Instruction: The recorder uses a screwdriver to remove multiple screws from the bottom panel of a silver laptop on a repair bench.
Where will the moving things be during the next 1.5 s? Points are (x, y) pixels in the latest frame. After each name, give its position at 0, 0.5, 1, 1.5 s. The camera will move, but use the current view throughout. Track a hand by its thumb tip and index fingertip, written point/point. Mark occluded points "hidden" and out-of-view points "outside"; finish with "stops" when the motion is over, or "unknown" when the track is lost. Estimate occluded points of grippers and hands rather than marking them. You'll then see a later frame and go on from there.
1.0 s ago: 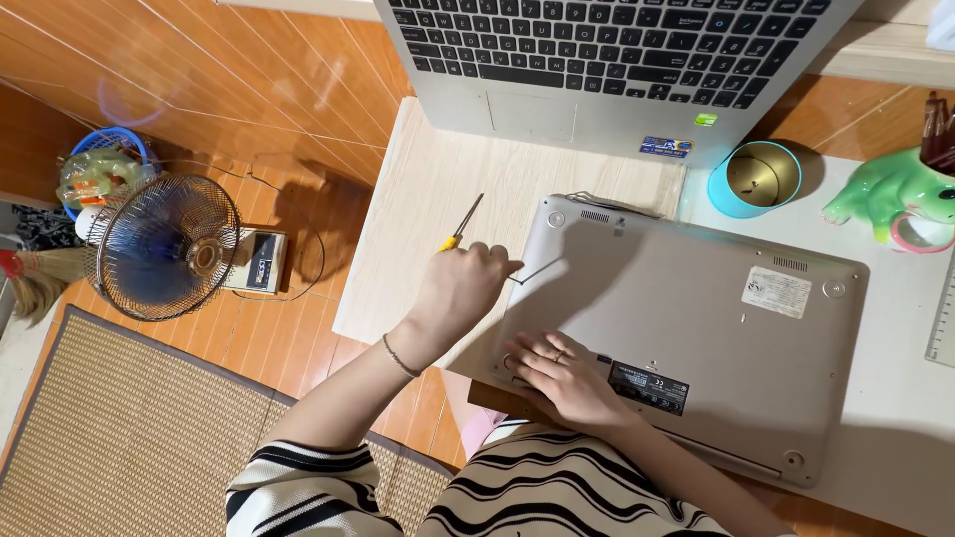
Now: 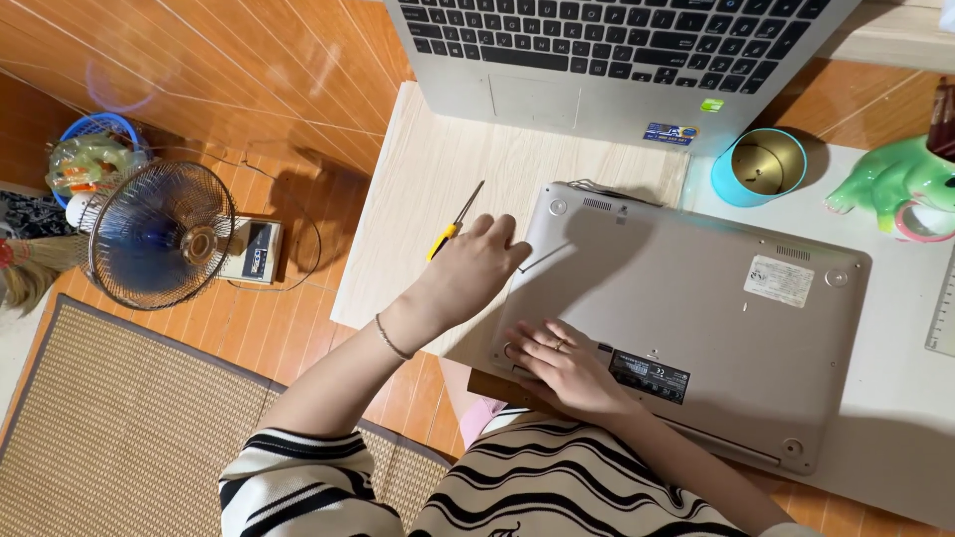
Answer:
thin metal-shaft screwdriver: (519, 268) (514, 265) (519, 273) (496, 264)
left hand: (502, 259)/(510, 252) (518, 257)/(491, 258) (512, 266)/(520, 254) (488, 255)/(463, 270)

